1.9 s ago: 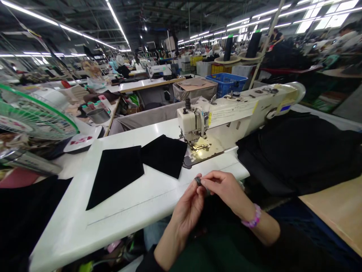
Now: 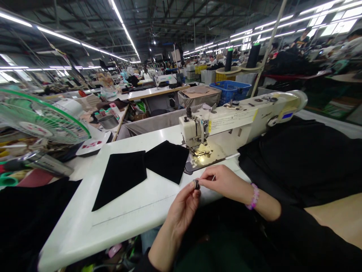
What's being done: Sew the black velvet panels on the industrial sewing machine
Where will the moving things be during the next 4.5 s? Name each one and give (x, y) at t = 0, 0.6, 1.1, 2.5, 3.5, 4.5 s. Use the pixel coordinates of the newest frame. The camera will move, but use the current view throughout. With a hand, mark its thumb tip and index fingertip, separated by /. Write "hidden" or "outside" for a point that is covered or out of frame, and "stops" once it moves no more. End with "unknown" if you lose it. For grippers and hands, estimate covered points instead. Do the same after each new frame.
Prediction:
metal bobbin case: (197, 184) (196, 186) (194, 183) (204, 178) (196, 172) (196, 172)
empty silver bobbin: hidden hidden (192, 184) hidden (277, 107) (239, 96)
left hand: (195, 184)/(196, 180) (195, 186)/(197, 183) (195, 183)/(194, 178) (207, 177)/(211, 172) (235, 103)/(232, 104) (231, 125)/(233, 128)
right hand: (198, 181)/(199, 186) (200, 183)/(202, 187) (198, 181)/(201, 187) (207, 168)/(197, 170) (284, 107)/(274, 104) (238, 93)/(236, 95)

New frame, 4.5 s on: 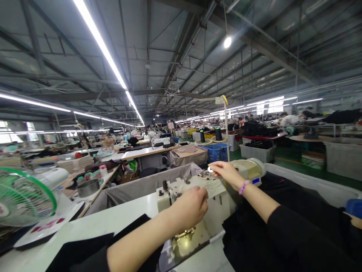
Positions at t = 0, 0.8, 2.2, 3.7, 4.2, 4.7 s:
left hand: (204, 201)/(207, 204) (199, 180)/(196, 187) (200, 192)/(200, 193) (197, 178)/(198, 178) (197, 176)/(199, 175) (201, 177)/(205, 174)

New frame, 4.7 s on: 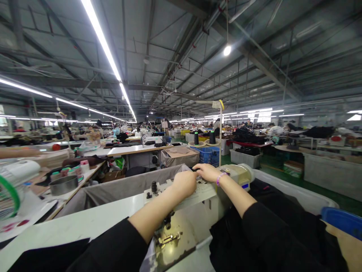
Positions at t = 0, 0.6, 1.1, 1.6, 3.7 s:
right hand: (196, 172)/(197, 172) (217, 154)/(218, 153) (217, 152)/(215, 154) (206, 249)/(204, 247) unknown

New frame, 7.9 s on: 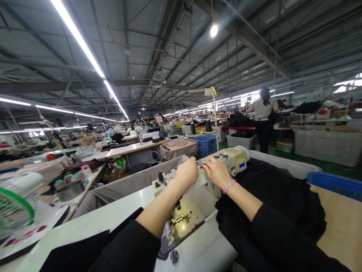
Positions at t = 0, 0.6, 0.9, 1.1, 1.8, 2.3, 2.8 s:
metal bobbin case: (174, 256) (174, 256) (175, 255) (176, 255) (178, 253) (184, 259) (187, 271)
silver bobbin wound with black thread: hidden (205, 266) outside outside (190, 257) (184, 260) outside
pink-handled scissors: (203, 164) (210, 177) (213, 184) (216, 188) stops
left hand: (194, 164)/(195, 165) (206, 267)/(209, 259) (184, 270)/(183, 253) outside/(178, 253) (182, 256)/(183, 247) (186, 262)/(182, 249) (185, 269)/(185, 263)
right hand: (204, 165)/(202, 165) (208, 196)/(209, 193) (208, 198)/(206, 204) (189, 254)/(181, 250) (189, 257)/(190, 261) (185, 260)/(191, 269) (184, 252)/(192, 262)

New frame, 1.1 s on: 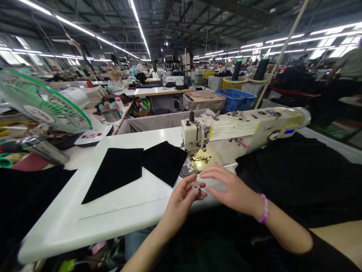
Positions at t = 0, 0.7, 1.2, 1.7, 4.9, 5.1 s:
metal bobbin case: (192, 177) (194, 177) (201, 182) (204, 190) hidden hidden
silver bobbin wound with black thread: (196, 187) (207, 182) (203, 183) (204, 190) hidden hidden
left hand: (201, 189)/(199, 177) (198, 179)/(199, 174) (206, 185)/(201, 176) (205, 188)/(204, 185) unknown
right hand: (209, 181)/(203, 176) (206, 182)/(205, 184) (204, 183)/(206, 189) (207, 179)/(211, 186) (214, 176)/(213, 179) (215, 177)/(214, 180)

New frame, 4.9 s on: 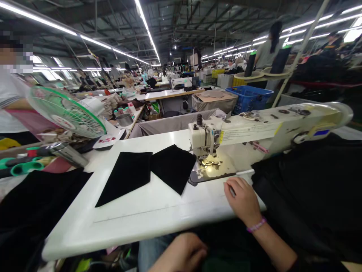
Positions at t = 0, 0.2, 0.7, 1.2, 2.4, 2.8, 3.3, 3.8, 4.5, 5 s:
black velvet panel: (174, 166) (174, 166) (170, 164) (177, 183) (184, 198) (189, 202) stops
right hand: (226, 184)/(226, 187) (228, 185)/(226, 188) (228, 184)/(226, 188) (208, 195)/(205, 196) (211, 206)/(207, 209) (219, 215)/(213, 216) (220, 217)/(213, 216) (220, 215)/(213, 216) (218, 211)/(212, 212) (217, 216)/(212, 220)

